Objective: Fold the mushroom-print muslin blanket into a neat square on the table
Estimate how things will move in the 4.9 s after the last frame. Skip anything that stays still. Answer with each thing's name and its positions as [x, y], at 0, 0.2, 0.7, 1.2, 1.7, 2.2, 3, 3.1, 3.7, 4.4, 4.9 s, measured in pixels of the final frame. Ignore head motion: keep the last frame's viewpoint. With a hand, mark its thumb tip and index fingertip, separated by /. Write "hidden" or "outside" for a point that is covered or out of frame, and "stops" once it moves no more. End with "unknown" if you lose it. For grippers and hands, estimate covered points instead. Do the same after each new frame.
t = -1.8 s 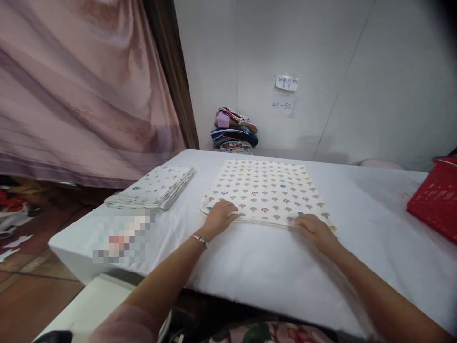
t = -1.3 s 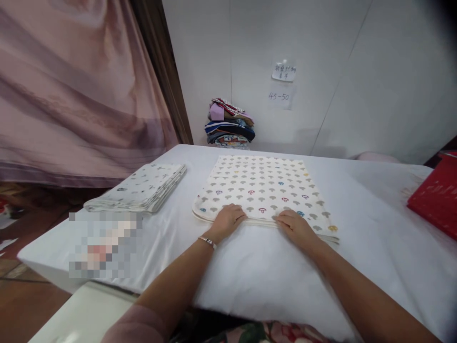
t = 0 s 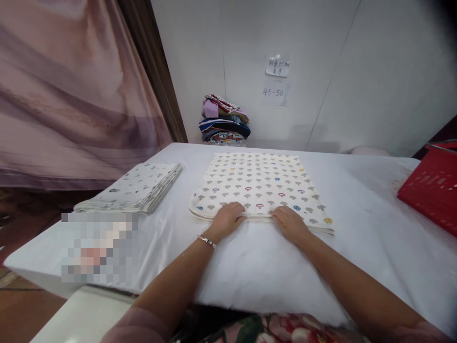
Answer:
left hand: [245, 217]/[244, 214] [242, 213]/[244, 216] [247, 217]/[248, 218] [248, 215]/[249, 217] [246, 217]/[247, 222] [246, 216]/[246, 220] [247, 221]/[246, 221] [246, 222]/[244, 221] [208, 216]/[212, 216] [195, 217]/[198, 218] [191, 217]/[199, 212]
right hand: [276, 215]/[270, 217] [277, 216]/[270, 216] [275, 219]/[268, 220] [271, 219]/[269, 220] [275, 219]/[270, 221] [274, 218]/[270, 219] [256, 218]/[253, 219] [256, 217]/[253, 218] [256, 216]/[253, 217] [257, 217]/[250, 216] [260, 219]/[249, 217]

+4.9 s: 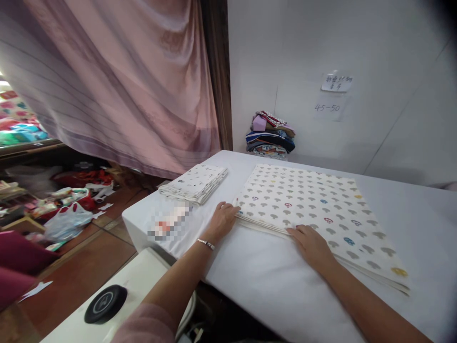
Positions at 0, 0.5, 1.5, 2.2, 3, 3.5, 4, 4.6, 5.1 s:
mushroom-print muslin blanket: [307, 204] [305, 202] [293, 196] [291, 195] [297, 199] [298, 198] [301, 205] stops
left hand: [233, 215]/[240, 213] [233, 217]/[239, 216] [235, 214]/[237, 212] [235, 214]/[237, 211] [235, 217]/[239, 214] [236, 216]/[241, 214] [237, 229]/[242, 228] [312, 256]/[313, 252] [317, 249]/[313, 252]
right hand: [300, 238]/[287, 232] [300, 237]/[288, 231] [409, 271]/[407, 274] [395, 266]/[402, 264] [393, 274]/[411, 288] [397, 271]/[405, 270] [421, 288]/[421, 275] [353, 265]/[343, 260] [355, 261]/[344, 256]

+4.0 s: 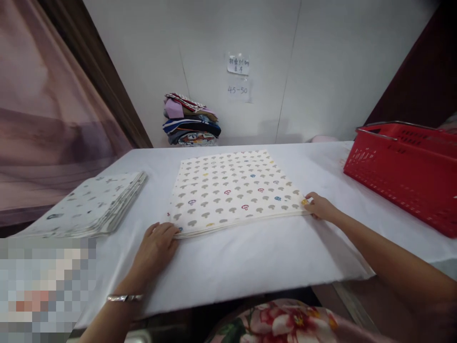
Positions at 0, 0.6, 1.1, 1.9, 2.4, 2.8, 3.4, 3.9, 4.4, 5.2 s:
left hand: [173, 240]/[179, 235] [248, 224]/[248, 220] [250, 217]/[249, 220] [246, 217]/[252, 217] [252, 218]/[252, 221] [251, 217]/[252, 220] [249, 220]/[253, 224] [249, 219]/[253, 223] [254, 220]/[255, 222] [254, 219]/[255, 223]
right hand: [306, 207]/[305, 199] [273, 215]/[268, 214] [274, 211]/[268, 212] [275, 212]/[269, 212] [272, 215]/[268, 216] [273, 213]/[269, 216] [274, 216]/[270, 219] [275, 216]/[267, 215] [276, 216]/[268, 216] [309, 203]/[314, 211]

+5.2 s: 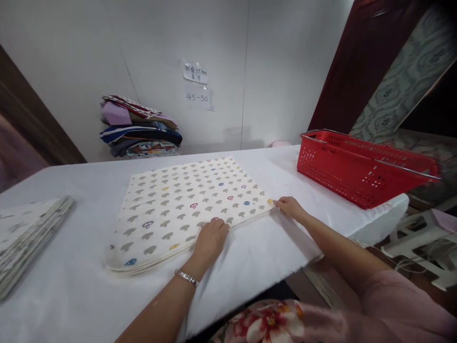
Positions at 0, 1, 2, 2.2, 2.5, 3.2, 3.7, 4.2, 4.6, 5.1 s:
right hand: [274, 203]/[279, 210] [272, 202]/[274, 204] [265, 213]/[266, 216] [266, 211]/[266, 216] [264, 212]/[267, 215] [266, 214]/[267, 216] [266, 213]/[268, 216] [268, 214]/[269, 217] [260, 215]/[258, 217] [258, 218]/[258, 221]

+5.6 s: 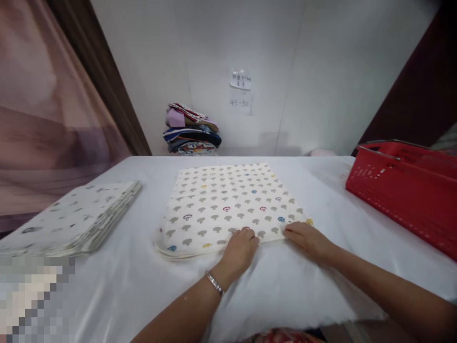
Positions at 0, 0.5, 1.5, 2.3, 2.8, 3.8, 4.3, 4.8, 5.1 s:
mushroom-print muslin blanket: [228, 203] [229, 202] [238, 203] [234, 208] [232, 211] [224, 209] [225, 203] [231, 197] [228, 197]
left hand: [255, 243]/[255, 249] [255, 244]/[253, 249] [259, 251]/[255, 253] [153, 255]/[156, 254] [163, 253]/[165, 253] [160, 250]/[162, 253] [159, 240]/[164, 251] unknown
right hand: [291, 240]/[281, 238] [277, 230]/[268, 231] unknown

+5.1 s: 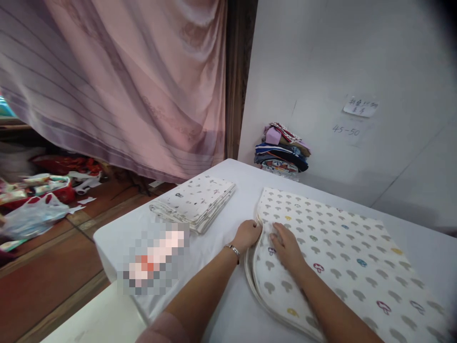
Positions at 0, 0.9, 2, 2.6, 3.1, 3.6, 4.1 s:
right hand: [273, 236]/[272, 225] [273, 236]/[271, 226] [293, 225]/[298, 218] [279, 212]/[284, 206] [270, 201]/[275, 195] [266, 195]/[269, 193] [264, 207]/[265, 201]

